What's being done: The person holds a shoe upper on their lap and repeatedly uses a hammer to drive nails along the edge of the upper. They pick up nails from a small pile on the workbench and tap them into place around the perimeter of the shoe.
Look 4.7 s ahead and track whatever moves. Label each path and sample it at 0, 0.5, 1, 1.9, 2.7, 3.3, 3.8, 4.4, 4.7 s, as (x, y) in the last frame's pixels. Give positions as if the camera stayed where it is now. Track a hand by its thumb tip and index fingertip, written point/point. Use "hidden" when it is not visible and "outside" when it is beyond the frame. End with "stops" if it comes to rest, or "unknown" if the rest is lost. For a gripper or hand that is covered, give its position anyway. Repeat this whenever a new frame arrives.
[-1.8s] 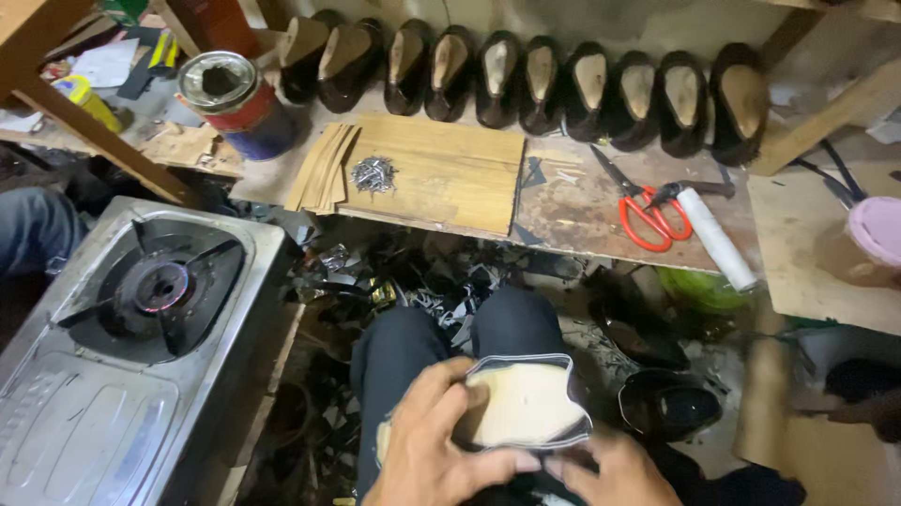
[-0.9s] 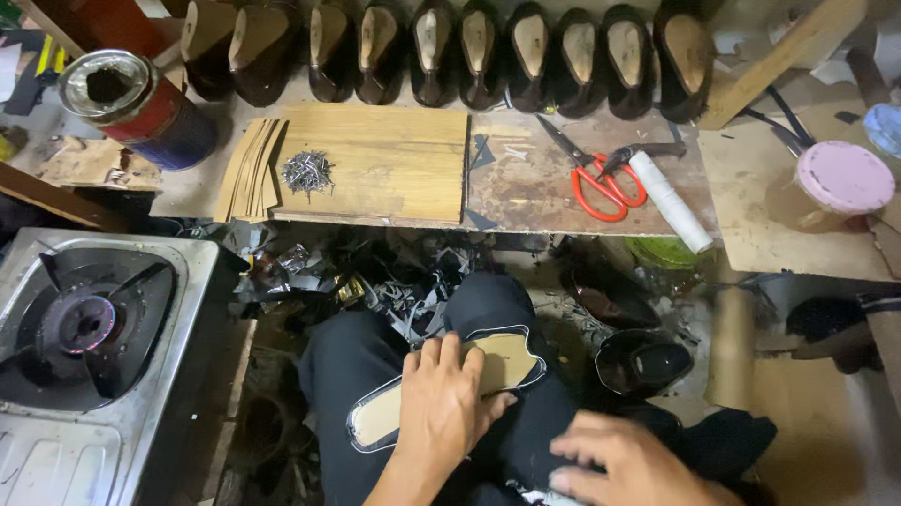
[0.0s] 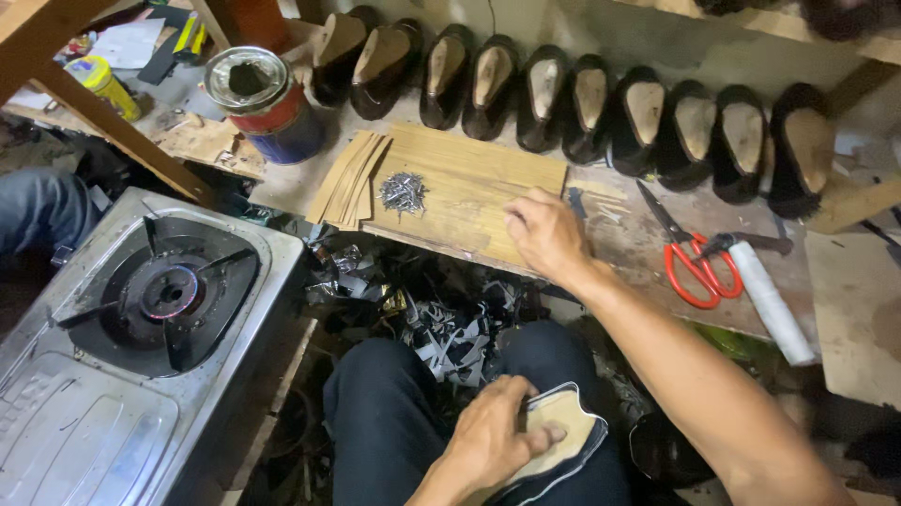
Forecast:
dark brown shoe upper on wooden last: (542, 450) (502, 409) (474, 409) (468, 402) (474, 423) (460, 419) (466, 472) outside outside
small metal nail: hidden hidden hidden hidden (403, 174) (396, 158) (475, 402) (494, 442) (503, 455)
left hand: (560, 434)/(531, 398) (505, 398)/(490, 345) (476, 380)/(468, 353) (467, 359)/(466, 345) (470, 378)/(469, 363) (454, 376)/(454, 360) (466, 411)/(467, 392) (488, 452)/(490, 431) (502, 463)/(503, 455)
right hand: (509, 218)/(508, 212) (394, 188)/(393, 171) (386, 180)/(390, 173) (383, 177)/(386, 174) (401, 176)/(404, 165) (392, 156)/(394, 157) (490, 398)/(492, 395) (508, 445)/(509, 440) (515, 455)/(520, 442)

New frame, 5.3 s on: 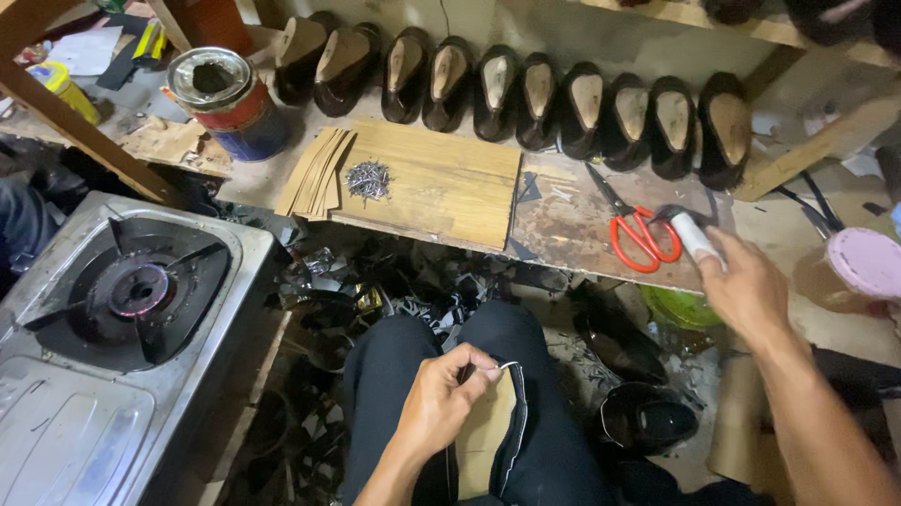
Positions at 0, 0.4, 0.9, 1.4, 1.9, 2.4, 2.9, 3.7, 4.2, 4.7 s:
dark brown shoe upper on wooden last: (489, 433) (490, 430) (489, 437) (479, 437) (467, 447) (476, 401) (489, 462) (482, 481) (477, 435) (460, 396)
hammer with white-wrapped handle: (700, 250) (580, 416) (584, 416) (580, 423) (711, 271) (712, 286) stops
left hand: (489, 373)/(492, 372) (493, 366)/(494, 367) (494, 385)/(485, 358) (475, 397)/(469, 358) (458, 402)/(446, 358) (373, 352)/(384, 312) (452, 468)/(469, 432) outside (480, 496)/(448, 437) (505, 421)/(490, 382)
right hand: (695, 257)/(708, 226) (585, 435)/(592, 406) (589, 444)/(592, 414) (575, 448)/(581, 403) (707, 290)/(711, 260) (540, 445)/(521, 419) (546, 465)/(537, 442) (542, 495)/(547, 488) (552, 501)/(543, 477) (572, 498)/(566, 473)

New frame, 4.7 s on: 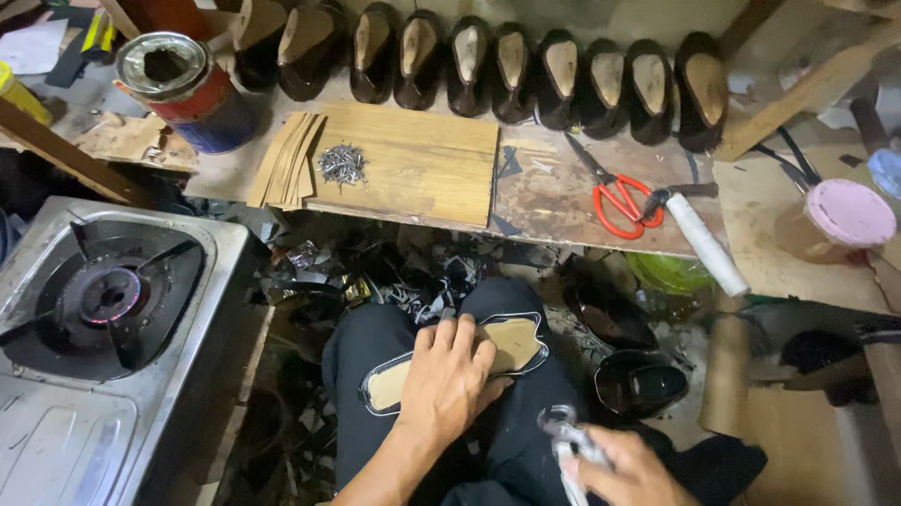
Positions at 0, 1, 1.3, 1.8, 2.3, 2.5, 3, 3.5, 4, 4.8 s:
dark brown shoe upper on wooden last: (453, 365) (435, 392) (421, 372) (439, 346) (450, 375) (446, 369) (451, 353) (457, 353) (448, 372) (437, 363)
pincers with white-wrapped handles: (574, 453) (541, 369) (518, 342) (519, 334) (536, 368) (529, 363) (528, 355) (593, 357) (579, 386) (445, 459)
left hand: (500, 386)/(482, 349) (489, 398)/(474, 376) (473, 378)/(460, 353) (485, 360)/(469, 329) (497, 386)/(491, 356) (496, 377)/(489, 348) (494, 361)/(488, 333) (503, 363)/(489, 344) (529, 343)/(509, 320) (400, 440)/(389, 417)
right hand: (572, 458)/(565, 435) (537, 367)/(533, 374) (508, 343)/(512, 354) (516, 342)/(521, 341) (537, 383)/(536, 379) (532, 370)/(526, 352) (521, 361)/(530, 365) (594, 342)/(576, 347) (573, 380)/(554, 373) (451, 461)/(437, 451)

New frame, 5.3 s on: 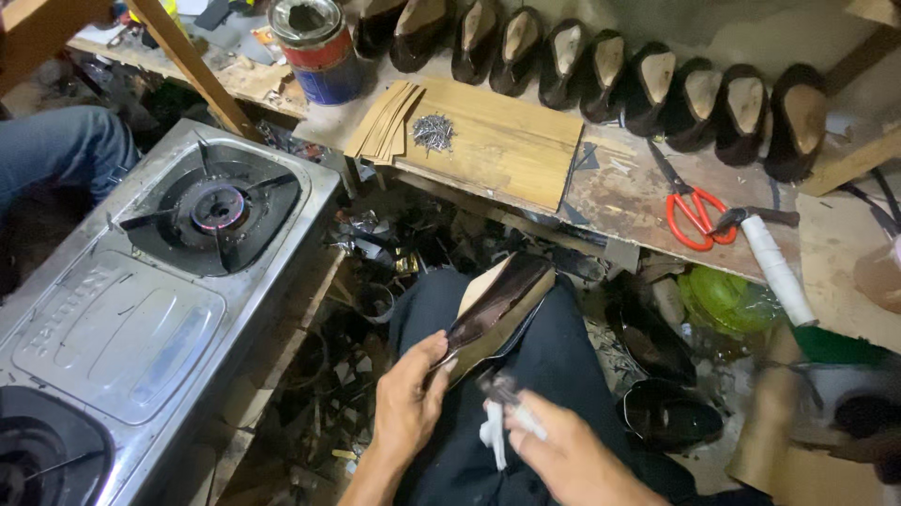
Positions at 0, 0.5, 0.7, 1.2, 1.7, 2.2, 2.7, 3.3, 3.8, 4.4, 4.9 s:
dark brown shoe upper on wooden last: (496, 320) (490, 312) (488, 315) (485, 311) (490, 294) (486, 294) (489, 288) (527, 370) (484, 339) (481, 355) (534, 364)
pincers with white-wrapped handles: (503, 415) (469, 404) (483, 409) (471, 376) (488, 365) (497, 371) (495, 351) (598, 322) (558, 406) (564, 387) (597, 363)
left hand: (447, 363)/(443, 342) (439, 371)/(435, 341) (439, 382)/(441, 357) (428, 357)/(428, 334) (440, 350)/(444, 317) (441, 330)/(441, 298) (440, 330)/(438, 286) (437, 373)/(455, 334) (425, 313)/(445, 296) (456, 320)/(459, 276) (552, 346)/(535, 294)
right hand: (516, 438)/(493, 397) (472, 415)/(452, 394) (490, 416)/(472, 370) (470, 381)/(471, 364) (497, 379)/(501, 371) (496, 377)/(491, 357) (482, 370)/(484, 365) (614, 335)/(587, 333) (541, 390)/(561, 364) (565, 388)/(552, 383) (597, 369)/(584, 365)

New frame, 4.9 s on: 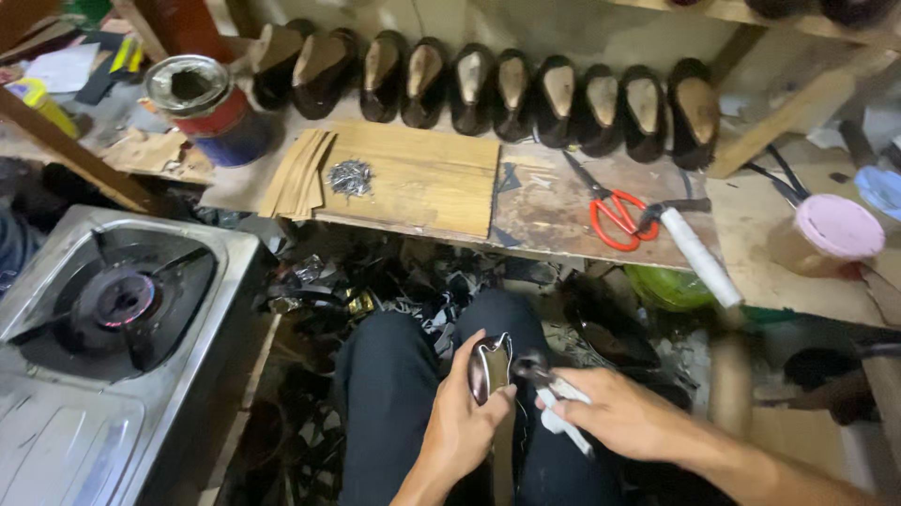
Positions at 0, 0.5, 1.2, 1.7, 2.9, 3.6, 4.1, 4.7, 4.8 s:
dark brown shoe upper on wooden last: (493, 415) (511, 408) (521, 407) (503, 400) (514, 404) (514, 409) stops
pincers with white-wrapped handles: (556, 398) (547, 371) (566, 374) (544, 374) (554, 365) (557, 374) (559, 374) (546, 385) (551, 386)
left hand: (507, 392)/(482, 337) (528, 391)/(505, 332) (526, 372)/(506, 331) (497, 356)/(495, 328) (502, 348)/(508, 327) (509, 354)/(510, 334) (517, 361)/(508, 338) stops
right hand: (556, 406)/(544, 402) (579, 390)/(539, 350) (582, 393)/(573, 388) (553, 390)/(528, 343) (568, 384)/(540, 338) (570, 389)/(545, 341) (564, 398)/(540, 360) (544, 398)/(533, 368) (556, 409)/(536, 369)

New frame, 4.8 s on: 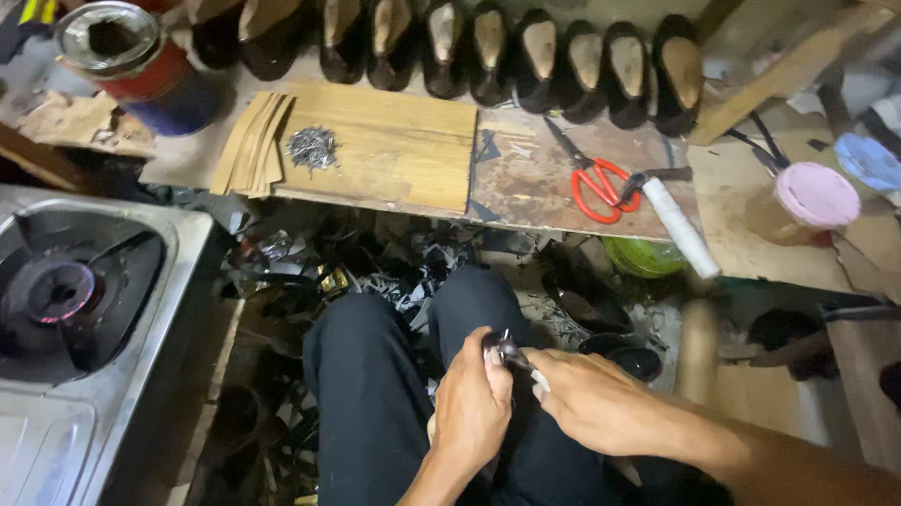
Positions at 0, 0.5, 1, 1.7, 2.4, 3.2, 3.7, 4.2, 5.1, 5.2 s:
dark brown shoe upper on wooden last: (490, 401) (493, 411) (495, 435) (480, 445) (475, 427) (444, 347) (438, 341) (454, 369) (447, 373) (446, 372)
hammer with white-wrapped handle: (676, 222) (676, 222) (676, 222) (676, 222) (676, 222) (676, 222) (676, 222) (666, 201) (594, 369) (524, 362)
pincers with white-wrapped handles: (535, 375) (534, 399) (538, 428) (504, 422) (532, 404) (383, 147) (410, 142) stops
left hand: (493, 351)/(483, 328) (497, 365)/(490, 337) (499, 396)/(493, 358) (468, 386)/(471, 366) (464, 388)/(460, 354) (427, 304)/(422, 283) (421, 306)/(418, 285) (446, 322)/(451, 307) (443, 325)/(444, 307) (441, 324)/(438, 305)
right hand: (540, 399)/(519, 357) (531, 408)/(526, 380) (536, 441)/(540, 424) (512, 442)/(509, 402) (520, 419)/(533, 429) (380, 147)/(382, 141) (410, 150)/(419, 120) (640, 194)/(657, 169) (542, 343)/(536, 307) (481, 358)/(482, 326)

